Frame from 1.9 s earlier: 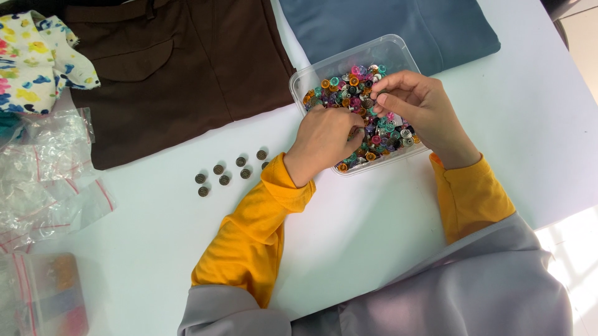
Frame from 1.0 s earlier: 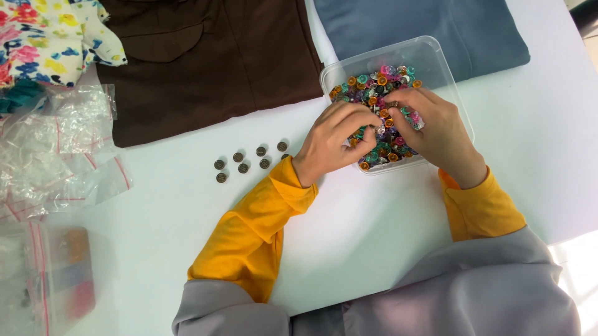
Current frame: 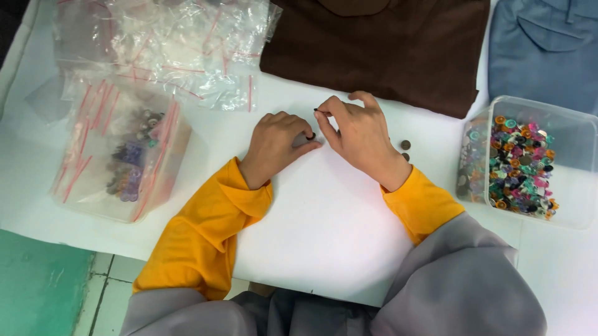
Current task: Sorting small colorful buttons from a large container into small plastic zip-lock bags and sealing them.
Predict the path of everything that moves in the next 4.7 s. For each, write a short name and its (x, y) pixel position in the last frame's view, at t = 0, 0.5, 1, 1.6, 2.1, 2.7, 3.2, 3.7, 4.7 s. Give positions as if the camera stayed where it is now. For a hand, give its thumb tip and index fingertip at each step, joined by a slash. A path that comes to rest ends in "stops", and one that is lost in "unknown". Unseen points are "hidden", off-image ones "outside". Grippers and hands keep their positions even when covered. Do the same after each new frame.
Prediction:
small clear zip-lock bag: (234, 93) (234, 93) (234, 93) (246, 97) (289, 121) (328, 104) (333, 115) (329, 131) (324, 130)
dark round metal button: (317, 111) (318, 121) (318, 125) hidden hidden hidden hidden hidden hidden
left hand: (316, 142)/(307, 137) (312, 142)/(311, 140) (319, 143)/(310, 135) (266, 121)/(271, 110) (322, 139)/(325, 137) (342, 129)/(354, 113) (343, 138)/(339, 113) (345, 148)/(334, 102) (341, 143)/(332, 103)
right hand: (320, 111)/(327, 114) (327, 125)/(325, 126) (326, 130)/(323, 126) (295, 146)/(292, 138) (320, 139)/(319, 130) (348, 130)/(343, 119) (350, 126)/(343, 130) (344, 128)/(338, 134) (347, 114)/(336, 123)

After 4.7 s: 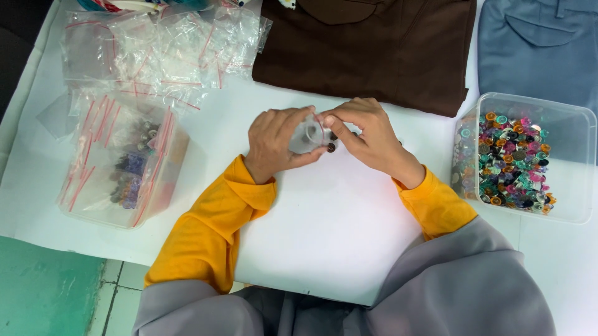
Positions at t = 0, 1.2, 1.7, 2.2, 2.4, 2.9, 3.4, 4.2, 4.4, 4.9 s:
small clear zip-lock bag: (307, 133) (311, 150) (316, 142) (316, 143) (316, 141) (284, 116) (318, 147) (305, 109) (339, 119) (350, 151)
dark round metal button: hidden (322, 126) (324, 128) (314, 162) (314, 166) (290, 143) hidden hidden hidden hidden
dark round metal button: hidden hidden hidden (319, 160) (319, 163) (297, 140) hidden hidden hidden hidden
dark round metal button: (331, 147) (331, 147) (331, 147) (328, 148) (327, 148) (325, 149) (331, 125) hidden hidden hidden
dark round metal button: (352, 147) (352, 147) (352, 147) (352, 147) (352, 147) hidden hidden (348, 151) (375, 123) hidden
left hand: (326, 146)/(313, 108) (313, 129)/(334, 131) (315, 132)/(333, 115) (307, 129)/(332, 118) (302, 122)/(332, 114) (263, 91)/(295, 90) (313, 135)/(333, 125) (289, 80)/(318, 83) (327, 93)/(354, 97) (346, 142)/(365, 141)
right hand: (328, 117)/(319, 126) (327, 129)/(318, 123) (333, 125)/(328, 127) (328, 146)/(327, 136) (324, 139)/(322, 120) (329, 153)/(323, 153) (335, 130)/(323, 121) (353, 158)/(344, 151) (372, 125)/(366, 120) (369, 145)/(359, 130)

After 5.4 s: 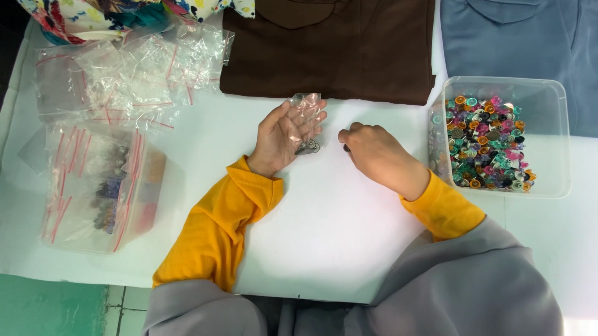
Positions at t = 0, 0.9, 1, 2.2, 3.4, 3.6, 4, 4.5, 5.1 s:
small clear zip-lock bag: (306, 123) (320, 150) (321, 145) (318, 147) (320, 108) (325, 107) (334, 103) (342, 110) (339, 110)
left hand: (284, 100)/(315, 98) (319, 137)/(339, 126) (318, 131)/(340, 122) (315, 129)/(336, 125) (330, 122)/(328, 110) (325, 116)/(327, 108) (333, 127)/(331, 117) (329, 127)/(328, 112) (337, 135)/(333, 117)
right hand: (352, 151)/(347, 145) (342, 135)/(325, 127) (346, 128)/(332, 118) (338, 131)/(326, 128) (325, 122)/(328, 113) (326, 117)/(328, 113) (335, 109)/(337, 106) (335, 117)/(333, 113) (336, 119)/(337, 113)

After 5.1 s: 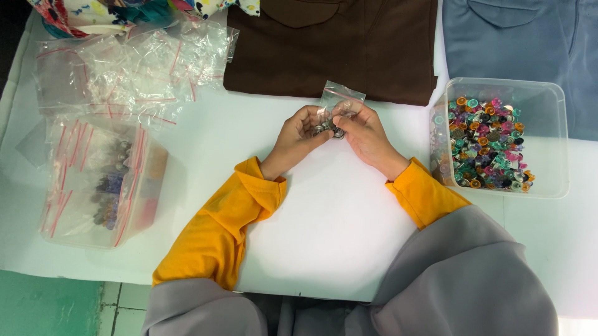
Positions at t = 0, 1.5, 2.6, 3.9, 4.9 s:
left hand: (335, 133)/(332, 115) (333, 132)/(329, 112) (325, 120)/(323, 109) (328, 123)/(327, 109) (319, 111)/(325, 107)

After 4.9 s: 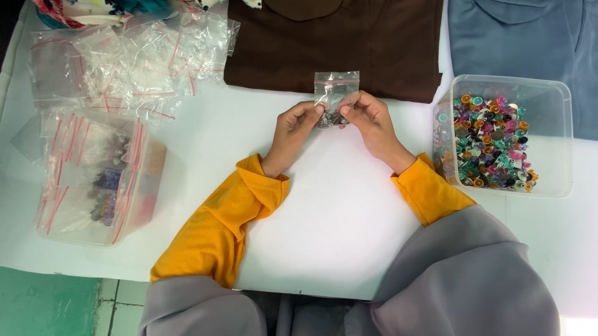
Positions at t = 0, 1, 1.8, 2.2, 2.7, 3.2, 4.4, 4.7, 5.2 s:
small clear zip-lock bag: (335, 99) (327, 102) (327, 124) (326, 125) (329, 129) (327, 133) (325, 114) (327, 106) (327, 104)
left hand: (322, 107)/(328, 104) (322, 115)/(319, 118) (314, 111)/(316, 114) (310, 105)/(310, 105) (323, 113)/(319, 108) (325, 114)/(323, 114) (316, 106)/(319, 105) (324, 109)/(321, 100) (326, 114)/(324, 117)
right hand: (341, 108)/(340, 107) (336, 115)/(334, 107) (339, 109)/(337, 107) (341, 106)/(343, 109) (335, 113)/(338, 112) (333, 117)/(335, 113) (336, 112)/(335, 99) (333, 113)/(332, 112) (330, 117)/(328, 108)

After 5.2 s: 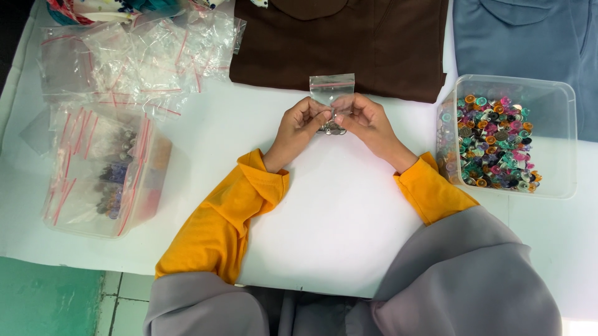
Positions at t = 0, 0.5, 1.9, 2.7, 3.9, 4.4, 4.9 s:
small clear zip-lock bag: (332, 104) (325, 107) (137, 161) (130, 220) (142, 224) (137, 226) (131, 215)
clear tub of filled zip bags: (107, 171) (107, 171) (153, 206) (147, 216) stops
left hand: (330, 113)/(328, 116) (316, 120)/(315, 117) (156, 258)/(170, 242) (152, 280)/(136, 263) (98, 261)/(103, 260) (105, 251)/(99, 252) (110, 236)/(105, 232)
right hand: (334, 116)/(333, 108) (322, 130)/(321, 116) (137, 181)/(121, 168) (134, 222)/(123, 219) (164, 201)/(156, 197) (159, 212)/(159, 201) (136, 195)/(135, 194)

